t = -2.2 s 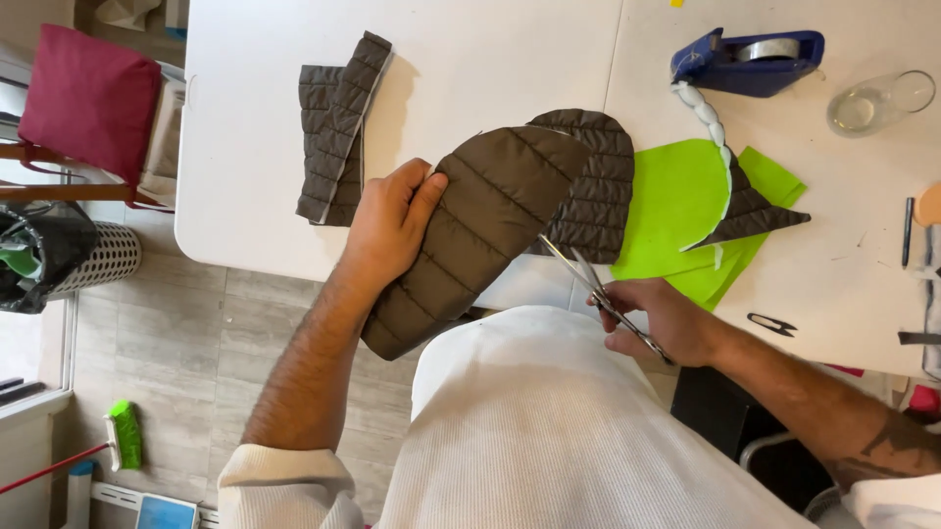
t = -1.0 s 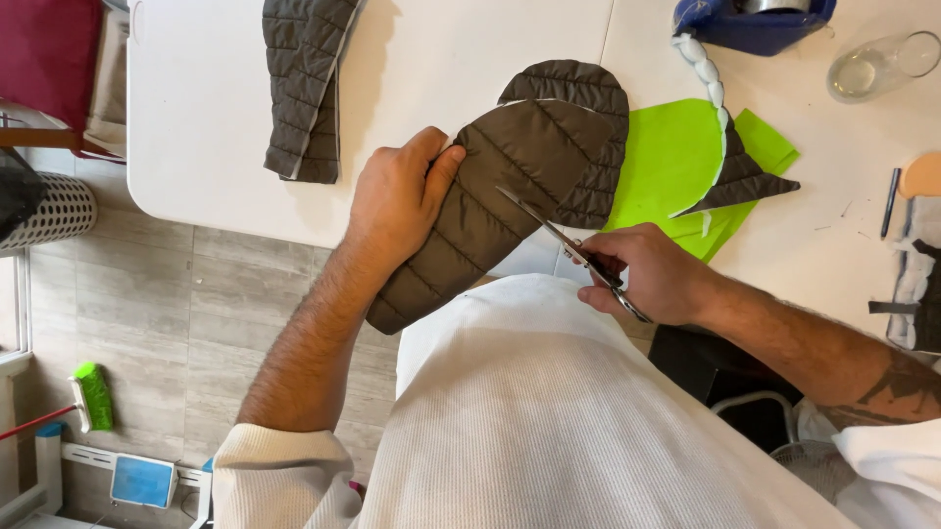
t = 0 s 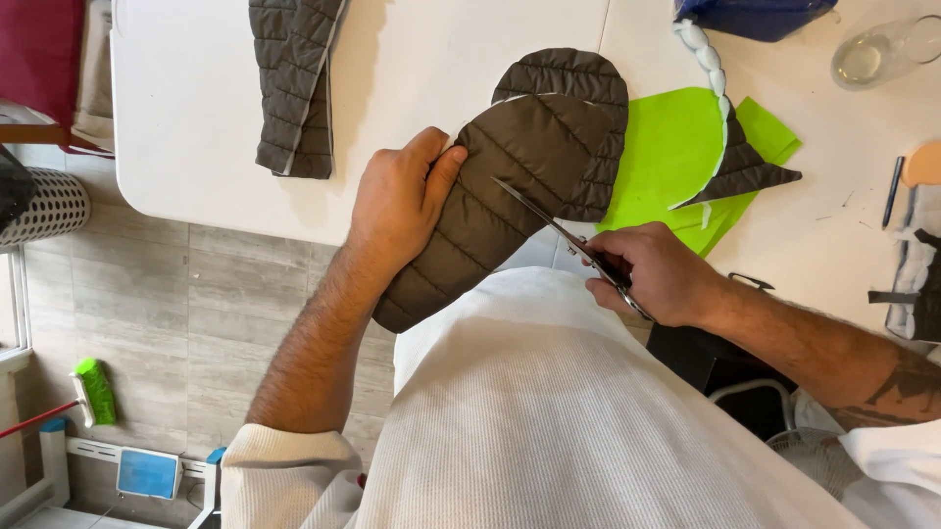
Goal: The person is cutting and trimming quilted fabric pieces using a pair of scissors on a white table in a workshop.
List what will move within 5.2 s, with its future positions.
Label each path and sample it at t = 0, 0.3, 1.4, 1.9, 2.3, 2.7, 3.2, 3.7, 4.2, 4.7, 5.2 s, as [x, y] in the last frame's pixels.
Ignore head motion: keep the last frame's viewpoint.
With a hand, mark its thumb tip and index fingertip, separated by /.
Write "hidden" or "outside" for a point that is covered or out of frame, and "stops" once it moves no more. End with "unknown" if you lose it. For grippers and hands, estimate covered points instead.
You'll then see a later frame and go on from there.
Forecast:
large brown quilted fabric piece: [490, 204] [489, 205] [507, 223] [454, 199] [447, 208] [462, 206] stops
large metal scissors: [576, 244] [576, 245] [655, 117] [664, 167] [600, 261] [578, 240] [550, 219] [555, 213] stops
left hand: [459, 148]/[444, 169] [458, 148]/[443, 169] [489, 184]/[514, 200] [437, 184]/[449, 124] [437, 190]/[459, 130] [435, 184]/[462, 119] [426, 187]/[446, 98] [431, 184]/[450, 91] [432, 185]/[452, 88] [438, 191]/[460, 88] [442, 195]/[456, 78]
right hand: [589, 287]/[584, 258] [589, 284]/[585, 259] [593, 179]/[622, 126] [634, 225]/[638, 185] [614, 302]/[597, 269] [586, 276]/[579, 256] [558, 258]/[564, 239] [564, 252]/[560, 232] [567, 251]/[562, 233] [570, 253]/[569, 238] [571, 245]/[563, 230]

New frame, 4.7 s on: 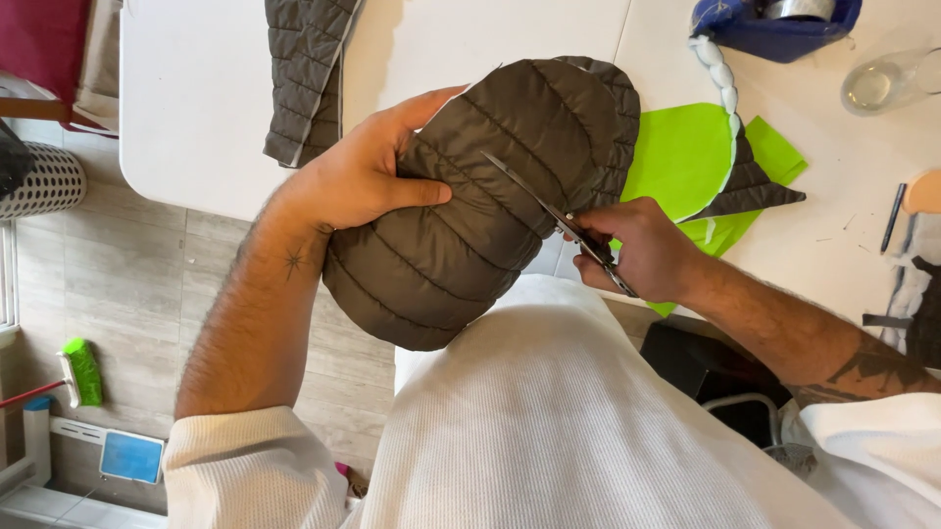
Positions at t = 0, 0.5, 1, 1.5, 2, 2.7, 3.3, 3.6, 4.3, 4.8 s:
large brown quilted fabric piece: [472, 203] [471, 208] [473, 206] [430, 124] [504, 143] [463, 110] [454, 134] [455, 139] [454, 145] [462, 142]
large metal scissors: [566, 225] [564, 218] [565, 219] [591, 208] [661, 74] [526, 254] [491, 212] [487, 221] [487, 229] [490, 232]
left hand: [454, 196]/[483, 95] [457, 200]/[480, 84] [458, 202]/[484, 87] [393, 194]/[367, 133] [374, 206]/[376, 112] [453, 129]/[448, 76] [415, 152]/[410, 125] [411, 164]/[398, 126] [410, 176]/[398, 137] [413, 178]/[402, 137]
right hand: [577, 263]/[577, 248] [579, 255]/[572, 239] [577, 258]/[580, 246] [577, 240]/[561, 215] [596, 142]/[616, 100] [522, 295]/[526, 292] [487, 266]/[496, 259] [483, 271]/[494, 263] [484, 276]/[496, 271] [490, 275]/[492, 267]

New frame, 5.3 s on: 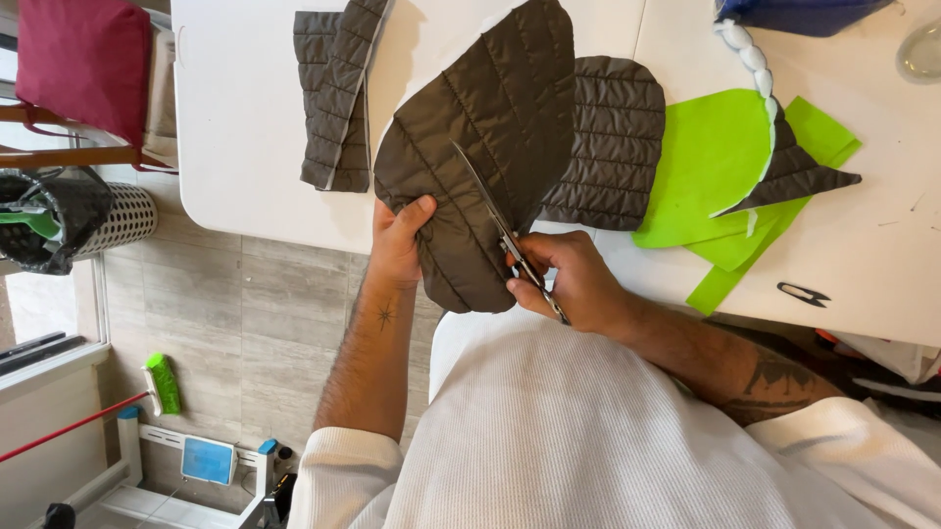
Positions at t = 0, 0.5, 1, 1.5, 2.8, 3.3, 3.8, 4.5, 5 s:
large brown quilted fabric piece: [476, 154] [478, 153] [486, 153] [486, 151] [488, 168] [496, 161] [489, 169] stops
left hand: [435, 197]/[419, 153] [433, 197]/[419, 151] [442, 201]/[428, 154] [444, 199]/[428, 144] [467, 172]/[461, 176] [472, 170]/[464, 171] [474, 166]/[461, 182] [471, 172]/[451, 196] [471, 166]/[457, 186]

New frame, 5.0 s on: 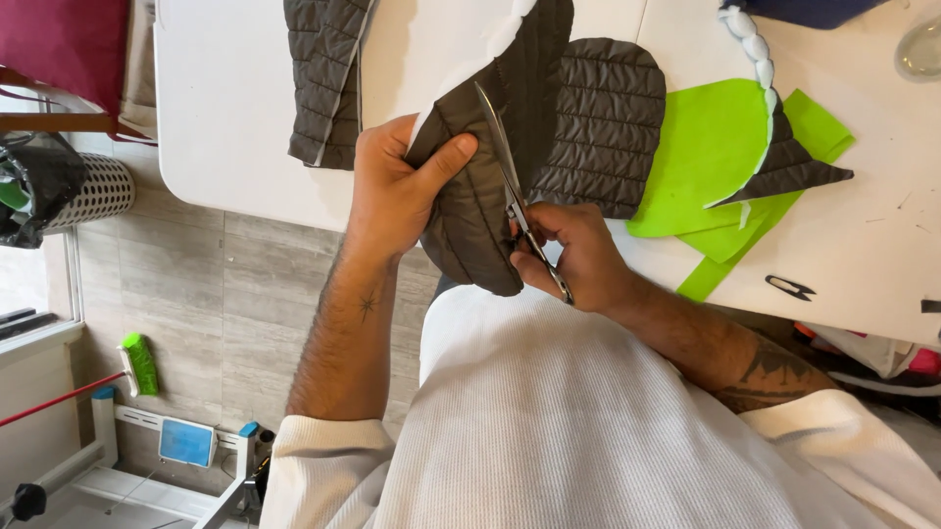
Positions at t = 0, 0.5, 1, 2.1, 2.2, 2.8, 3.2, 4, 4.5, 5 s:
large brown quilted fabric piece: [488, 147] [489, 149] [487, 148] [476, 172] [476, 173] [473, 173] [470, 175] [465, 180] [466, 174] [473, 167]
large metal scissors: [519, 210] [518, 212] [520, 214] [525, 206] [525, 207] [523, 207] [523, 208] [520, 209] [523, 218] [515, 232]
left hand: [472, 142]/[456, 162] [472, 145]/[459, 162] [473, 147]/[460, 167] [473, 172]/[452, 178] [473, 172]/[454, 175] [474, 176]/[458, 172] [472, 177]/[456, 176] [467, 179]/[451, 175] [461, 177]/[445, 173] [457, 180]/[447, 177]
right hand: [515, 255]/[514, 245] [515, 256]/[515, 249] [518, 255]/[517, 247] [545, 250]/[541, 235] [546, 249]/[543, 234] [543, 247]/[549, 240] [543, 249]/[551, 242] [542, 247]/[545, 236] [537, 263]/[541, 249] [519, 283]/[517, 274]

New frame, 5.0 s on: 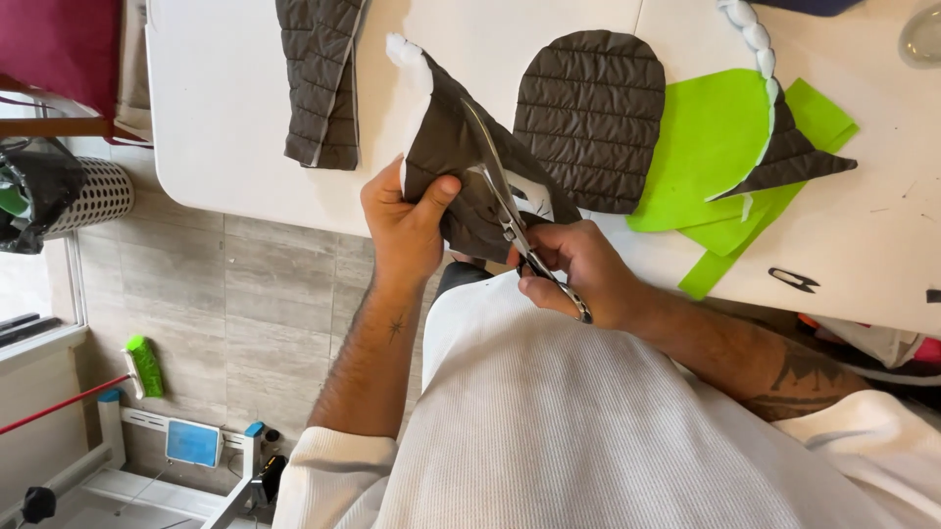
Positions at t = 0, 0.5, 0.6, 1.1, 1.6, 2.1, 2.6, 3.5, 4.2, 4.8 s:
large brown quilted fabric piece: [470, 165] [474, 148] [476, 150] [469, 177] [497, 144] [498, 142] [500, 143] [503, 143] [493, 148] [449, 181]
left hand: [455, 178]/[444, 176] [453, 182]/[443, 178] [452, 184]/[441, 176] [457, 150]/[444, 169] [449, 163]/[447, 191] [453, 165]/[455, 188] [452, 166]/[454, 187] [457, 174]/[455, 199] [475, 173]/[466, 189] [448, 179]/[421, 167]
right hand: [519, 282]/[518, 272] [514, 270]/[524, 265] [516, 268]/[525, 262] [521, 272]/[517, 258] [511, 281]/[507, 267] [509, 282]/[505, 269] [507, 281]/[504, 268] [506, 277]/[513, 274] [512, 270]/[514, 266] [528, 283]/[537, 273]

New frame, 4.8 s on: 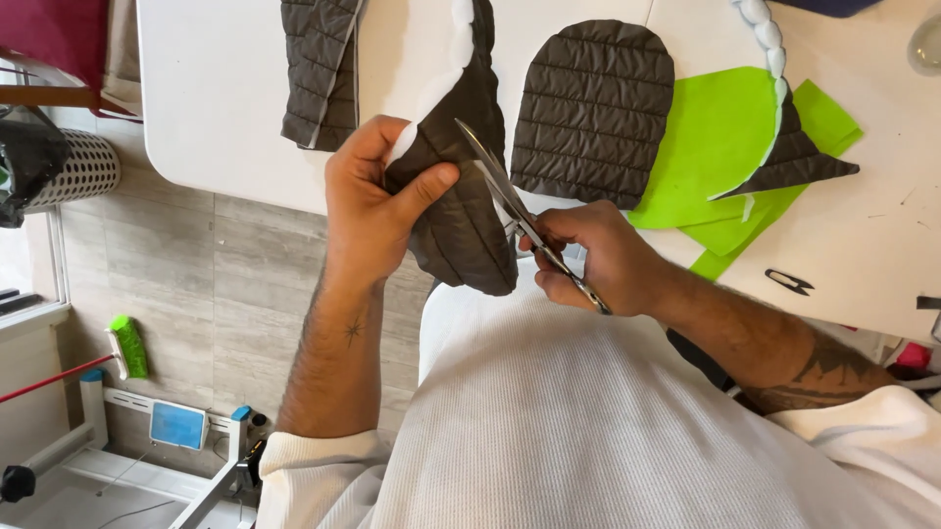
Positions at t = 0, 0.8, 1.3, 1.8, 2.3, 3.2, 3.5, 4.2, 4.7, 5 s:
large brown quilted fabric piece: [459, 169] [470, 161] [470, 157] [439, 159] [469, 234] [438, 215] [448, 219] [438, 165] [508, 134] [509, 141]
large metal scissors: [526, 225] [515, 210] [517, 207] [623, 190] [585, 115] [618, 236] [588, 258] [660, 256] [742, 109] [734, 110]
left hand: [457, 167]/[430, 152] [456, 173]/[388, 152] [460, 169]/[392, 147] [430, 173]/[365, 122] [472, 213]/[482, 155] [421, 183]/[430, 154] [441, 190]/[459, 153] [395, 133]/[407, 93] [419, 159]/[412, 127] [428, 170]/[417, 137]
right hand: [534, 277]/[543, 267] [531, 260]/[531, 243] [534, 256]/[533, 239] [599, 250]/[597, 215] [549, 187]/[557, 137] [608, 283]/[610, 258] [595, 305]/[605, 291] [661, 299]/[643, 276] [659, 155]/[680, 121] [647, 150]/[688, 112]

